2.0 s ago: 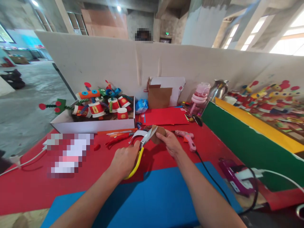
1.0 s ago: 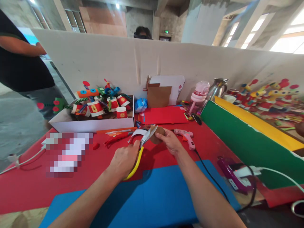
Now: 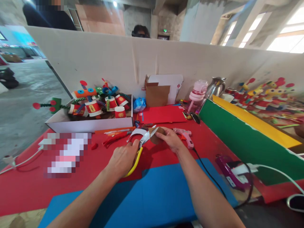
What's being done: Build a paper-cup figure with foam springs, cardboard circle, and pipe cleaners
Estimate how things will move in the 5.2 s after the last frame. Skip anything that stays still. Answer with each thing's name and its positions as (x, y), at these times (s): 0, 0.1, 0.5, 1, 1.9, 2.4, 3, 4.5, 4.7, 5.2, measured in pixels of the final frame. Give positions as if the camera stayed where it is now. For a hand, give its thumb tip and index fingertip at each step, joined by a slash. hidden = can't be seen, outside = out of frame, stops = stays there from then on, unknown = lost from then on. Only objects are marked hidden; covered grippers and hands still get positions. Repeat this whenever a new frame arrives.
yellow-handled scissors: (141, 146) (141, 146) (141, 146) (142, 146) (141, 146) (141, 147) (142, 147) (143, 150) (142, 150) (130, 136)
cardboard circle: (157, 136) (157, 136) (157, 135) (158, 136) (158, 137) (159, 137) (160, 137) (163, 137) (163, 138) (156, 131)
left hand: (133, 149)/(136, 148) (134, 149)/(136, 148) (134, 151)/(136, 149) (134, 152)/(137, 150) (134, 151)/(136, 149) (134, 151)/(136, 149) (133, 152)/(136, 151) (136, 155)/(139, 153) (139, 157)/(140, 155) (139, 140)/(136, 137)
right hand: (155, 133)/(152, 129) (154, 133)/(152, 130) (154, 133)/(152, 130) (155, 134)/(152, 131) (155, 135)/(154, 133) (155, 136)/(155, 134) (155, 136)/(155, 135) (158, 138)/(158, 137) (159, 139)/(158, 137) (156, 130)/(157, 126)

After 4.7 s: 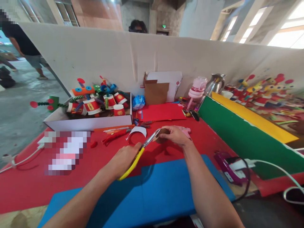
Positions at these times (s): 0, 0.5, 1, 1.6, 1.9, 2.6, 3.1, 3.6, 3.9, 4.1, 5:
yellow-handled scissors: (142, 148) (130, 133) (133, 135) (139, 141) (139, 141) (138, 141) (139, 142) (139, 142) (123, 154) (119, 156) (115, 159)
cardboard circle: (162, 135) (155, 128) (156, 131) (156, 133) (155, 133) (156, 133) (156, 133) (159, 132) (172, 127) stops
curved cardboard scrap: (138, 129) (138, 129) (138, 129) (138, 129) (138, 129) (138, 129) (138, 129) (138, 129) (138, 129) (138, 129) (150, 152)
left hand: (139, 154)/(140, 152) (138, 137)/(136, 135) (134, 140)/(134, 134) (136, 147)/(137, 143) (136, 148)/(137, 143) (135, 147)/(137, 144) (133, 148)/(136, 145) (135, 149)/(138, 146) (118, 157)/(122, 152) (113, 163)/(117, 156) (137, 154)/(137, 156)
right hand: (158, 136)/(158, 134) (155, 128)/(156, 123) (153, 127)/(153, 124) (153, 128)/(153, 127) (153, 129)/(153, 127) (153, 129)/(153, 127) (153, 129)/(153, 127) (155, 129)/(155, 127) (172, 116)/(172, 122) stops

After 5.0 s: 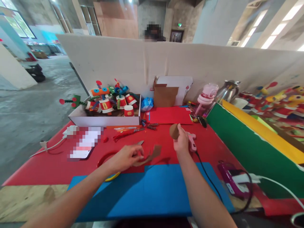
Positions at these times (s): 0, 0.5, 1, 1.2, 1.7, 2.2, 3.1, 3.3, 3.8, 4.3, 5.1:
yellow-handled scissors: (123, 158) (123, 158) (123, 158) (126, 153) (126, 142) stops
cardboard circle: (174, 131) (169, 133) (155, 149) (154, 150) stops
short clear glue stick: hidden hidden hidden hidden hidden hidden hidden (161, 123) (149, 142) (154, 138) (165, 133)
left hand: (141, 154)/(141, 155) (135, 163)/(136, 166) (115, 164)/(119, 160) (119, 156)/(124, 153) (145, 154)/(148, 158) (145, 155)/(147, 159) (148, 158)/(153, 159) (148, 159)/(153, 159) (150, 158)/(153, 158) (132, 151)/(136, 154) (125, 146)/(132, 141)
right hand: (179, 123)/(177, 128) (172, 125)/(171, 131) (151, 142)/(151, 143) (150, 144)/(148, 143) (159, 140)/(157, 144) (177, 136)/(178, 138) (152, 126)/(151, 128) (159, 122)/(158, 125) (148, 142)/(146, 147) (154, 137)/(152, 140) (169, 127)/(163, 135)

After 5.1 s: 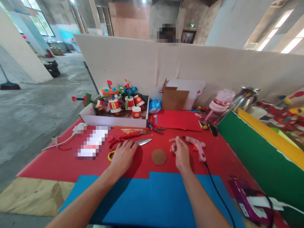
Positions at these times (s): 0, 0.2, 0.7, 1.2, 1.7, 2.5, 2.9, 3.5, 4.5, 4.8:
pink hot glue gun: (198, 146) (198, 146) (198, 146) (198, 146) (198, 144) (182, 145) (175, 147) (175, 149) stops
left hand: (130, 149)/(137, 144) (131, 148)/(137, 143) (138, 134)/(138, 137) (156, 160)/(156, 162) (155, 161)/(155, 164) (146, 164)/(151, 161) (146, 164)/(149, 164) stops
right hand: (178, 135)/(170, 142) (177, 135)/(170, 142) (181, 134)/(173, 141) (172, 136)/(167, 143) (193, 145)/(197, 147) (179, 151)/(180, 152) (173, 154)/(173, 153) (175, 154)/(172, 152) stops

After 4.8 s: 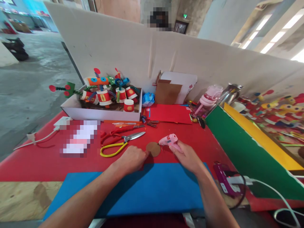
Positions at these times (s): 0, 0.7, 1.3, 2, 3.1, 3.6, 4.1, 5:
cardboard circle: (153, 149) (153, 150) (154, 149) (152, 140) (157, 132) (160, 130) hidden hidden
pink hot glue gun: (171, 141) (182, 139) (191, 138) (193, 140) stops
red and white paper cup: (129, 106) (129, 106) (129, 106) (129, 106) (129, 106) (143, 105) (155, 128) (156, 130)
left hand: (141, 157)/(144, 156) (140, 158)/(143, 156) (150, 152)/(151, 143) (148, 145)/(149, 130) (132, 107)/(135, 101) (142, 106)/(140, 92) (153, 132)/(154, 117) (155, 134)/(155, 119)

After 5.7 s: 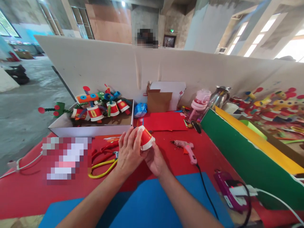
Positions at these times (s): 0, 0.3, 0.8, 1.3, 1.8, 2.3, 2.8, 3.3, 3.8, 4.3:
cardboard circle: (149, 146) (146, 147) (139, 140) (148, 146) (148, 146) (148, 146) (138, 141) (145, 144) stops
red and white paper cup: (145, 138) (142, 141) (138, 143) (147, 149) (147, 150) (147, 150) (138, 144) (146, 149) stops
left hand: (145, 145)/(143, 129) (144, 144)/(139, 127) (140, 139)/(136, 130) (148, 145)/(142, 137) (148, 145)/(143, 138) (149, 146)/(144, 138) (138, 140)/(139, 133) (146, 143)/(140, 135) stops
right hand: (151, 140)/(145, 138) (148, 143)/(145, 141) (140, 155)/(152, 129) (143, 152)/(151, 132) (145, 152)/(150, 134) (143, 151)/(149, 134) (146, 149)/(155, 129) (138, 153)/(148, 136) (140, 152)/(148, 137) (139, 152)/(148, 133)

